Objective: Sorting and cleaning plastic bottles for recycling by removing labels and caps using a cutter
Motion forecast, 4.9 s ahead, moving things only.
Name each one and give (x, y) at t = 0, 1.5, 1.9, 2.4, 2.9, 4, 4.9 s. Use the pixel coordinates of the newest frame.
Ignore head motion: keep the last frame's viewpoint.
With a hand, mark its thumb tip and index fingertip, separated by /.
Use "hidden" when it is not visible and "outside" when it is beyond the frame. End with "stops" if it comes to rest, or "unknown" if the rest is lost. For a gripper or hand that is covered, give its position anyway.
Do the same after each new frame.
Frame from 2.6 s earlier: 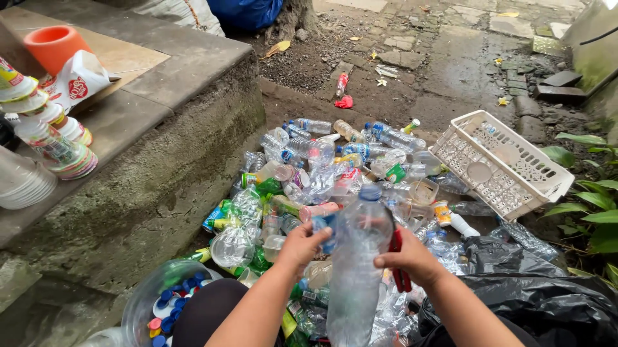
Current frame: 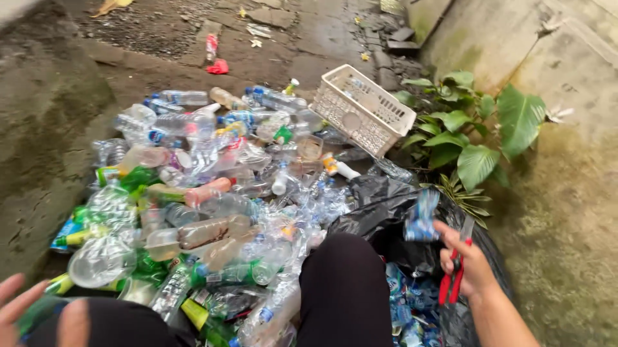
red utility cutter: (455, 265) (276, 191) (273, 205) (278, 220) (272, 198) (471, 293) (296, 180)
large clear ribbed plastic bottle: (230, 206) (230, 206) (230, 206) (216, 196) (209, 189) (231, 180) (260, 192)
left hand: (79, 307)/(42, 290) (203, 200)/(196, 191) (207, 207)/(197, 196) (207, 206)/(197, 198) (204, 204)/(193, 195) (199, 209)/(188, 199) (206, 206)/(197, 197)
right hand: (450, 238)/(436, 226) (269, 202)/(271, 200) (269, 215)/(268, 210) (257, 215)/(258, 212) (256, 192)/(255, 188) (451, 296)/(455, 290) (291, 187)/(294, 183)

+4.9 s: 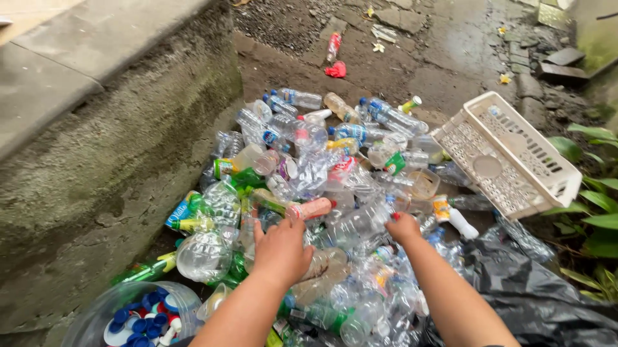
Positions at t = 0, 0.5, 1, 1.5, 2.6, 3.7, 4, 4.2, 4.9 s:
red utility cutter: (395, 217) (420, 189) (456, 230) (459, 237) (467, 273) (466, 275) (445, 252) (444, 251) (461, 247)
large clear ribbed plastic bottle: (355, 226) (379, 202) (379, 246) (377, 270) (363, 260) (342, 263) (361, 296) (366, 299) (382, 246)
left hand: (309, 250)/(300, 234) (313, 251)/(303, 233) (359, 286)/(333, 227) (359, 298)/(336, 249) (331, 260)/(321, 212) (331, 311)/(313, 252) (335, 321)/(322, 269) (340, 318)/(328, 282) (332, 272)/(310, 228)
right hand: (387, 225)/(391, 219) (409, 197)/(408, 195) (423, 220)/(425, 219) (428, 227)/(429, 228) (418, 271)/(416, 262) (427, 254)/(424, 226) (408, 255)/(409, 251) (408, 245)/(413, 247) (434, 219)/(437, 223)

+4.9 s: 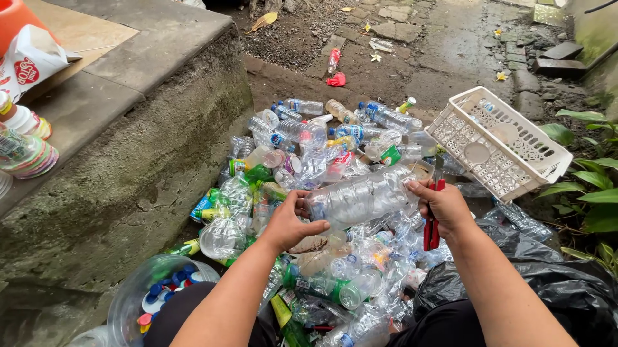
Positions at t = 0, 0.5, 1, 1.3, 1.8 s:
red utility cutter: (434, 204) (444, 210) (445, 209) (444, 208) (440, 207)
large clear ribbed plastic bottle: (362, 198) (348, 189) (313, 218) (314, 217) (310, 194)
left hand: (328, 227)/(312, 198) (318, 210)/(303, 195) (308, 233)/(282, 206) (306, 235)/(287, 200) (278, 205)/(261, 198)
right hand: (410, 183)/(415, 188) (426, 172)/(422, 177) (427, 175)/(424, 178) (425, 176)/(423, 179) (420, 177)/(421, 181)

